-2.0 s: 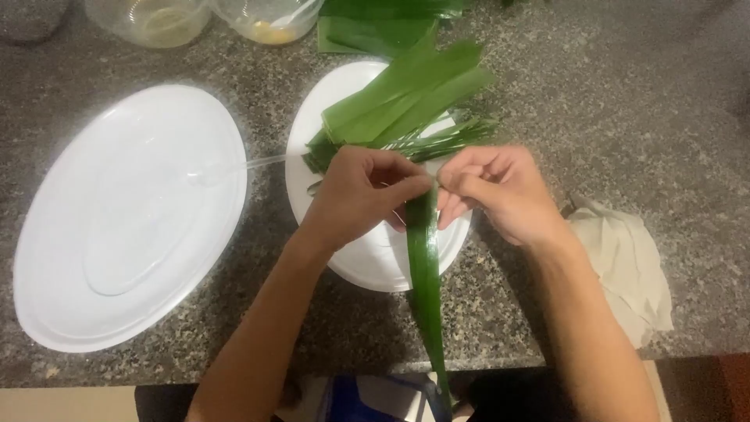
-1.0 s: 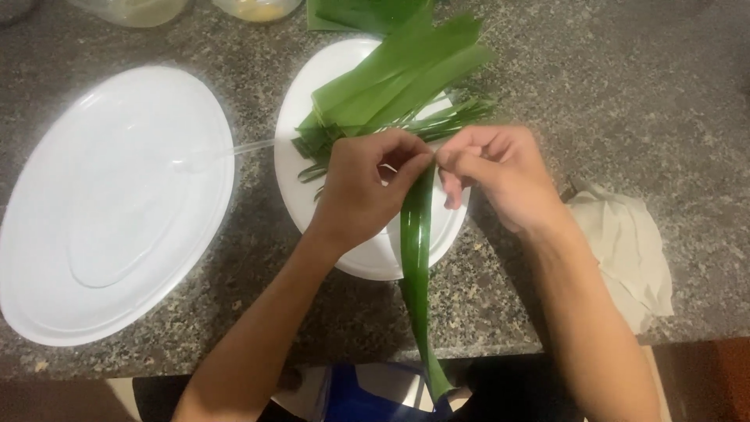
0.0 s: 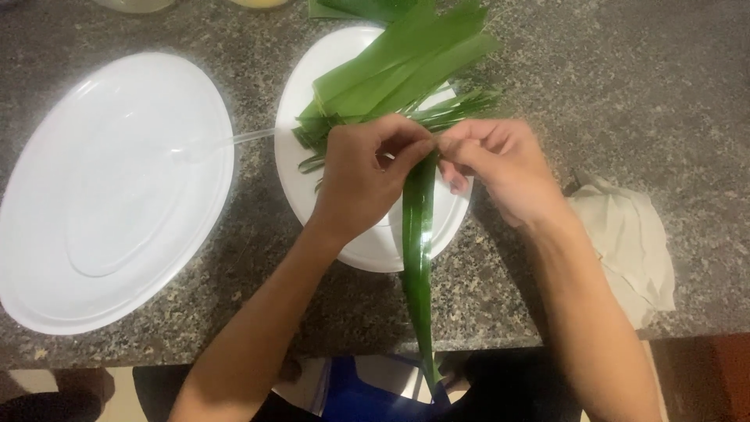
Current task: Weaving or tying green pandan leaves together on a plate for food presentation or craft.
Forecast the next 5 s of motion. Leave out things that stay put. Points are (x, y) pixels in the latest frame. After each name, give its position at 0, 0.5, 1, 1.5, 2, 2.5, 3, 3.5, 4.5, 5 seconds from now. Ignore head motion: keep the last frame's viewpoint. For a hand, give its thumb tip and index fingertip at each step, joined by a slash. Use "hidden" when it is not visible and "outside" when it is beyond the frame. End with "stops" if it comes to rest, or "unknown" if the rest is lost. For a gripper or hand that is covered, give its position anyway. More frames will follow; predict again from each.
long green leaf piece: (417, 260) (426, 257) (425, 256) (422, 255) (423, 254) (423, 247) (426, 249) (414, 249) (410, 215) (371, 166)
thin green leaf strip: hidden hidden hidden hidden hidden hidden hidden hidden (400, 156) (361, 136)
left hand: (431, 138)/(433, 137) (430, 134)/(431, 136) (428, 135)/(428, 138) (424, 134)/(425, 136) (419, 131)/(423, 132) (412, 125)/(416, 129) (435, 138)/(426, 134) (427, 134)/(425, 142) (380, 100)/(383, 114) (301, 70)/(313, 72)
right hand: (446, 154)/(434, 155) (444, 157)/(431, 152) (445, 164)/(432, 154) (440, 169)/(429, 165) (438, 169)/(426, 171) (432, 168)/(422, 172) (442, 167)/(427, 167) (427, 169)/(421, 181) (424, 197)/(433, 211) (430, 206)/(443, 216)

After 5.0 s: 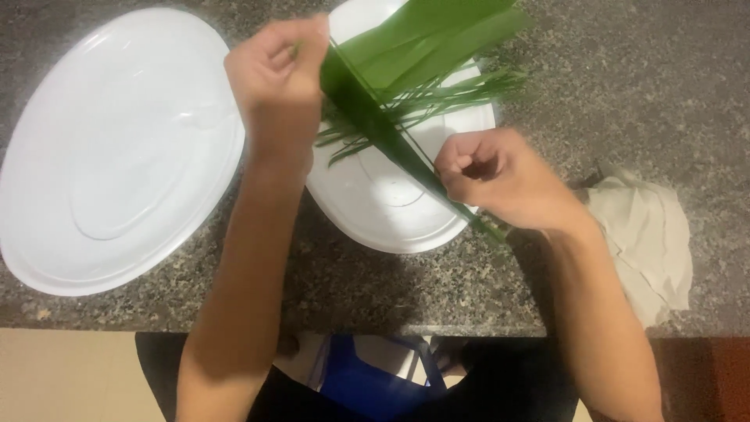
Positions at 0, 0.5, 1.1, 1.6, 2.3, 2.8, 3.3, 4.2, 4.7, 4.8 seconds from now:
long green leaf piece: (393, 141) (361, 120) (333, 117) (318, 176) (345, 217) (413, 234) (417, 240) (426, 247) (426, 253) (427, 254)
thin green leaf strip: (384, 108) (377, 105) (369, 98) (409, 90) (435, 93) hidden hidden hidden hidden hidden
left hand: (326, 30)/(338, 33) (246, 4)/(256, 10) (225, 7)/(239, 38) (278, 73)/(283, 100) (355, 71)/(348, 76) (440, 110)/(432, 137) (450, 116)/(451, 135) (454, 129)/(455, 138) stops
right hand: (450, 187)/(464, 198) (474, 187)/(480, 198) (516, 146)/(508, 155) (536, 106)/(545, 114) (559, 58)/(555, 56) (457, 129)/(444, 129) (458, 124)/(446, 130) (462, 134)/(457, 148) (465, 128)/(470, 158) (461, 127)/(468, 157)

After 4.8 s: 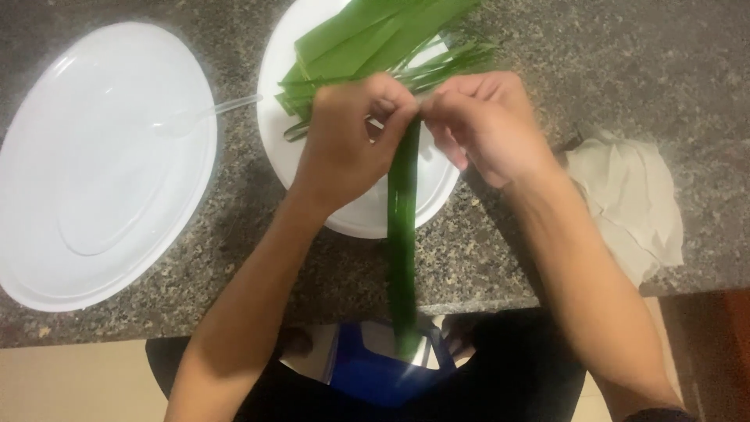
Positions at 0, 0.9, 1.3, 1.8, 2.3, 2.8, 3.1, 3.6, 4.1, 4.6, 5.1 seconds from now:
long green leaf piece: (402, 234) (396, 223) (396, 222) (399, 222) (404, 221) (402, 221) (404, 229) (390, 200) (316, 151) (286, 135) (288, 130)
thin green leaf strip: hidden hidden hidden hidden hidden hidden hidden (376, 122) (317, 128) (303, 124) (319, 106)
left hand: (418, 107)/(415, 114) (407, 96)/(406, 107) (401, 92)/(404, 106) (402, 94)/(400, 111) (397, 93)/(398, 109) (399, 87)/(400, 120) (406, 106)/(406, 124) (357, 62)/(366, 85) (230, 31)/(224, 19) (175, 50)/(177, 54) (177, 40)/(188, 69)
right hand: (424, 104)/(432, 132) (415, 107)/(415, 125) (411, 106)/(412, 127) (418, 114)/(415, 131) (413, 119)/(420, 138) (412, 130)/(414, 147) (408, 139)/(416, 157) (404, 169)/(402, 178) (386, 206)/(395, 214) (417, 201)/(420, 213) (454, 157)/(450, 168)

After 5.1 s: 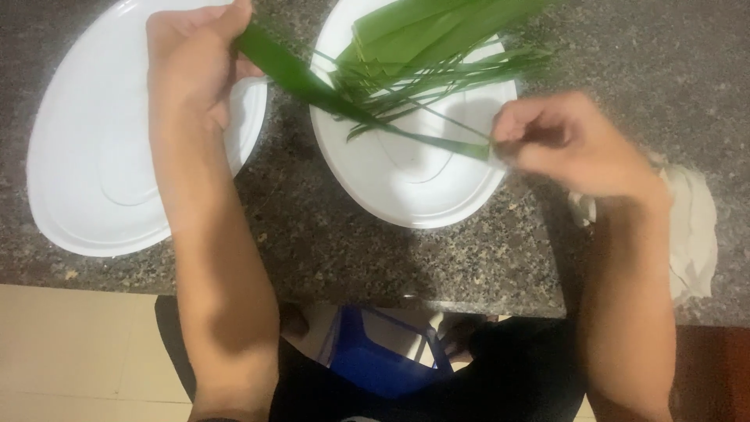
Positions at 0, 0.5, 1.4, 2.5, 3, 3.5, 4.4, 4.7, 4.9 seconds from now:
long green leaf piece: (346, 108) (335, 165) (341, 184) (368, 197) (404, 227) (414, 235) (423, 235) (432, 234) (432, 232)
thin green leaf strip: (381, 88) (421, 71) (445, 67) hidden hidden hidden hidden hidden hidden
left hand: (249, 2)/(257, 32) (286, 26)/(282, 54) (348, 63)/(345, 61) (388, 72)/(392, 82) (423, 116)/(429, 119) (433, 122)/(438, 123) (439, 123)/(437, 123) (444, 118)/(447, 114) (446, 115)/(450, 111)
right hand: (506, 158)/(500, 168) (549, 84)/(540, 94) (570, 70)/(548, 46) (429, 97)/(413, 66) (431, 120)/(424, 134) (438, 117)/(431, 134) (445, 121)/(440, 124) (455, 112)/(448, 120) (454, 110)/(449, 119)

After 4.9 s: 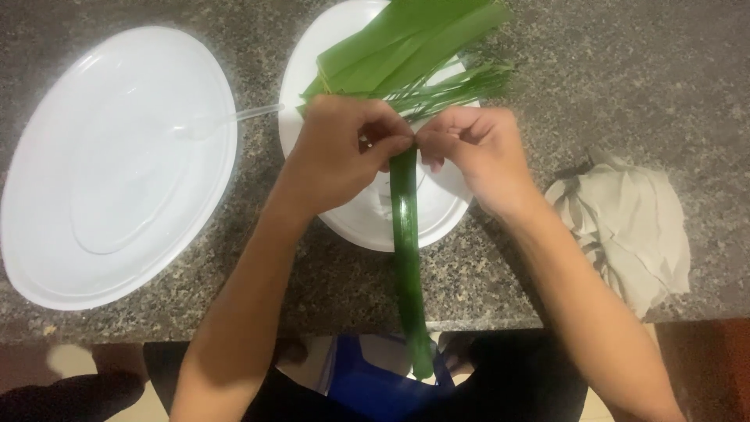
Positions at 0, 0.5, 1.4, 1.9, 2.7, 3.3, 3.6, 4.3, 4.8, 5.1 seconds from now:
long green leaf piece: (407, 256) (413, 257) (418, 255) (415, 251) (411, 249) (409, 251) (412, 250) (398, 206) (334, 149) (323, 142)
thin green leaf strip: hidden hidden hidden hidden hidden hidden hidden (384, 142) (332, 133) (335, 127)
left hand: (409, 142)/(412, 137) (412, 140)/(415, 136) (416, 140)/(419, 133) (418, 132)/(422, 130) (417, 128)/(419, 139) (415, 129)/(411, 149) (423, 125)/(416, 148) (355, 78)/(369, 97) (222, 27)/(251, 64) (188, 18)/(226, 49)
right hand: (417, 135)/(413, 144) (418, 138)/(410, 148) (422, 136)/(416, 150) (422, 135)/(417, 143) (417, 140)/(415, 157) (415, 148)/(419, 167) (419, 149)/(425, 170) (404, 185)/(401, 197) (422, 211)/(423, 222) (451, 206)/(460, 218)

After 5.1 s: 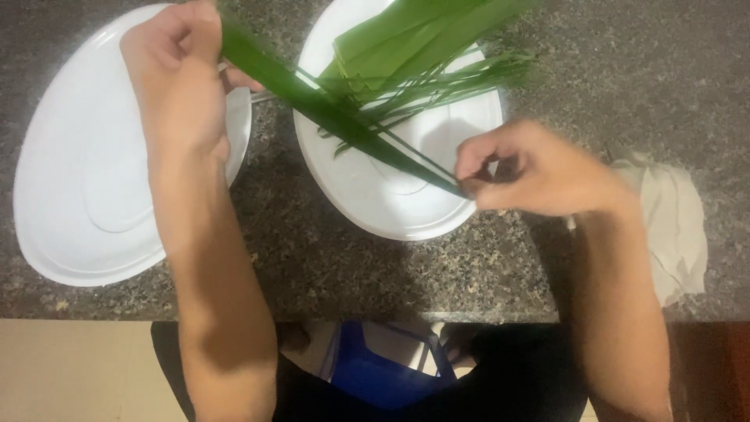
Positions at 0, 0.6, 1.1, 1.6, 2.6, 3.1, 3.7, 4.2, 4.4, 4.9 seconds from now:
long green leaf piece: (342, 125) (335, 137) (352, 165) (344, 176) (428, 245) (425, 255) (431, 244) (436, 236) (433, 235) (440, 234)
thin green leaf strip: (355, 110) (381, 90) (406, 79) (403, 93) (407, 100) (407, 100) hidden hidden hidden hidden
left hand: outside/(247, 26) (218, 19)/(246, 58) (267, 66)/(254, 109) (295, 59)/(301, 64) (425, 133)/(428, 124) (427, 138)/(427, 137) (436, 122)/(441, 131) (446, 111)/(447, 107) (440, 110)/(445, 104) (446, 113)/(449, 115)
right hand: (468, 196)/(478, 208) (526, 146)/(519, 152) (540, 79)/(532, 86) (517, 68)/(511, 60) (430, 131)/(426, 136) (432, 139)/(429, 143) (447, 127)/(447, 147) (459, 117)/(455, 133) (458, 116)/(452, 127) (456, 110)/(456, 137)

